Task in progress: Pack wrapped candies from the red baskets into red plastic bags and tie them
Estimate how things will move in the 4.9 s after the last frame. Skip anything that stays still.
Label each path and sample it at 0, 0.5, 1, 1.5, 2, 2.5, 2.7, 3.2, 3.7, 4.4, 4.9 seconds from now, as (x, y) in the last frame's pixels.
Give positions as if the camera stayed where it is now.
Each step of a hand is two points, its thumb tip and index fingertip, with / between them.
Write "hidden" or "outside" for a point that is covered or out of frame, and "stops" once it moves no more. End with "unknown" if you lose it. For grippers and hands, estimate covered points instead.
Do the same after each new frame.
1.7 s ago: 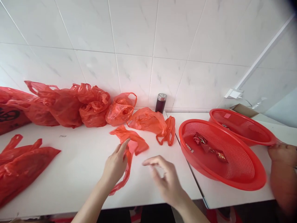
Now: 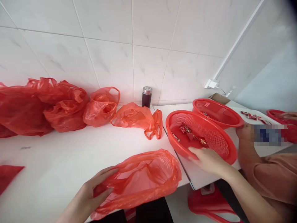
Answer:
red plastic bag: (142, 181) (145, 174) (144, 186) (133, 178) (134, 173) stops
red plastic basket: (200, 138) (183, 140) stops
dark red candy packet with white ends: (176, 137) (166, 130) (161, 130) (138, 177) stops
white candy packet with red pattern: hidden hidden hidden (178, 138) (181, 134) (172, 122) (152, 149) (143, 186) (145, 164) (137, 173) (133, 163)
red candy packet with fruit print: hidden hidden hidden (182, 144) (182, 144) (179, 125) (160, 149) (131, 174) (127, 179) (123, 169) (123, 169)
left hand: (112, 185)/(118, 168) (113, 183)/(112, 163) (117, 184)/(122, 174) (110, 170)/(109, 160) (108, 183)/(101, 168) (106, 183)/(99, 170) (106, 182)/(99, 168) (124, 173)/(127, 178) (122, 174)/(123, 178) (129, 166)/(129, 173) (118, 174)/(119, 170)
right hand: (188, 154)/(187, 153) (164, 131)/(163, 125) (159, 127)/(155, 123) (149, 150)/(140, 146) (178, 139)/(179, 127) (174, 122)/(171, 121) (159, 146)/(149, 138) (138, 173)/(129, 172) (146, 166)/(140, 149) (141, 169)/(140, 147) (144, 165)/(140, 154)

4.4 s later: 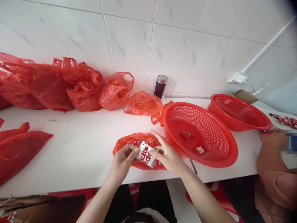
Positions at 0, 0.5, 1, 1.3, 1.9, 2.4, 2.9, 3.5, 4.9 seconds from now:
red plastic bag: (143, 150) (143, 150) (143, 150) (143, 150) (143, 150) (145, 150) (140, 151) (140, 152) (128, 154)
white candy packet with red pattern: (147, 154) (143, 145) stops
small red candy packet: (187, 135) (187, 135) (188, 134) (186, 126) (155, 153) hidden hidden hidden hidden
red candy packet with gold lettering: (200, 149) (200, 149) (200, 149) (200, 149) (197, 146) (149, 148) (134, 175) (134, 175) hidden
left hand: (140, 148)/(139, 153) (129, 152)/(130, 150) (117, 155)/(117, 151) (115, 156)/(116, 153) (118, 156)/(112, 148) (121, 156)/(117, 148) (115, 155)/(116, 152) (123, 154)/(120, 148) (96, 143)/(99, 139)
right hand: (151, 152)/(150, 132) (154, 149)/(150, 140) (186, 138)/(183, 125) (182, 125)/(178, 123) (196, 148)/(192, 141) (160, 144)/(158, 132) (154, 145)/(152, 138) (150, 156)/(148, 144) (155, 149)/(154, 137)

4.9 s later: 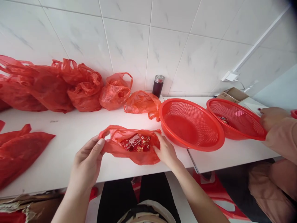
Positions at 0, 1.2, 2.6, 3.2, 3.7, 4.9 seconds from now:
red plastic bag: (135, 145) (127, 135) (117, 137) (122, 119) (126, 140) (128, 134)
left hand: (103, 138)/(105, 135) (89, 132)/(92, 132) (134, 96)/(133, 107) (119, 113)/(127, 115) (126, 119)/(129, 111) (116, 126)/(119, 130)
right hand: (156, 144)/(155, 133) (159, 98)/(160, 101) (113, 83)/(110, 76) (130, 98)/(124, 94) (134, 105)/(137, 111) (137, 119)/(137, 120)

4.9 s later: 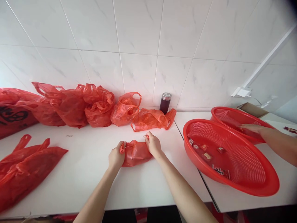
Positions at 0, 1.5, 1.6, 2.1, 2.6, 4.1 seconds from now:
red plastic bag: (136, 153) (137, 159) (137, 160) (136, 162) (135, 160) hidden
left hand: (124, 144)/(126, 147) (134, 148)/(134, 150) (134, 149)/(134, 151) (119, 149)/(125, 157) (112, 151)/(121, 157) (55, 161)/(55, 157)
right hand: (145, 136)/(145, 138) (140, 149)/(141, 148) (140, 150)/(142, 149) (149, 139)/(147, 142) (158, 136)/(155, 140) (157, 138)/(157, 139)

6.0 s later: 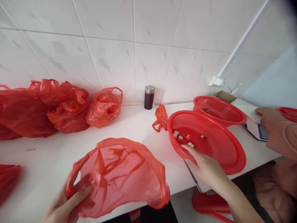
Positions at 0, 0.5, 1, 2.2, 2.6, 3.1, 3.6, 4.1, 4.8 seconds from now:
red plastic bag: (121, 177) hidden hidden (133, 184) (130, 182) (131, 180) (130, 179) (126, 183) (116, 183)
red plastic basket: (207, 141) (178, 133) stops
red candy packet with white label: (176, 134) (167, 129) (168, 118) (140, 169) (138, 167) (136, 166) (136, 164) hidden hidden
red candy packet with round logo: (181, 138) hidden hidden (132, 168) (121, 169) (121, 169) (121, 169) (121, 169) hidden
red candy packet with black character: (201, 158) (201, 158) (201, 158) (201, 158) (201, 158) (201, 158) (158, 139) (131, 171) (119, 184)
right hand: (184, 160)/(181, 145) (165, 133)/(163, 123) (165, 120)/(164, 118) (142, 165)/(130, 153) (143, 172)/(134, 168) (147, 160)/(135, 161) (155, 140)/(149, 133) (132, 180)/(122, 170) (153, 166)/(138, 158)

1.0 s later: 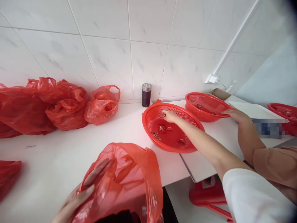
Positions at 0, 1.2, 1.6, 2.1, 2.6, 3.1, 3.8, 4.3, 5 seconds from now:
red plastic bag: hidden (129, 175) (126, 173) (128, 171) (126, 169) (123, 173) (113, 173) (110, 171) (107, 167)
red candy packet with white label: (164, 115) (137, 161) (135, 160) (132, 158) (133, 156) hidden hidden hidden hidden
red candy packet with round logo: hidden (129, 159) (119, 160) (119, 160) (119, 160) (119, 160) hidden hidden hidden
red candy packet with black character: (155, 135) (155, 135) (155, 135) (155, 135) (154, 134) (128, 163) (117, 175) stops
pair of red and gold candies: (165, 128) (165, 128) (165, 128) (165, 128) (165, 128) (165, 128) hidden hidden (137, 128)
right hand: (161, 116)/(161, 114) (138, 156)/(127, 146) (140, 165)/(131, 161) (143, 151)/(132, 153) (151, 134)/(146, 128) (129, 170)/(119, 162) (148, 156)/(134, 150) unknown

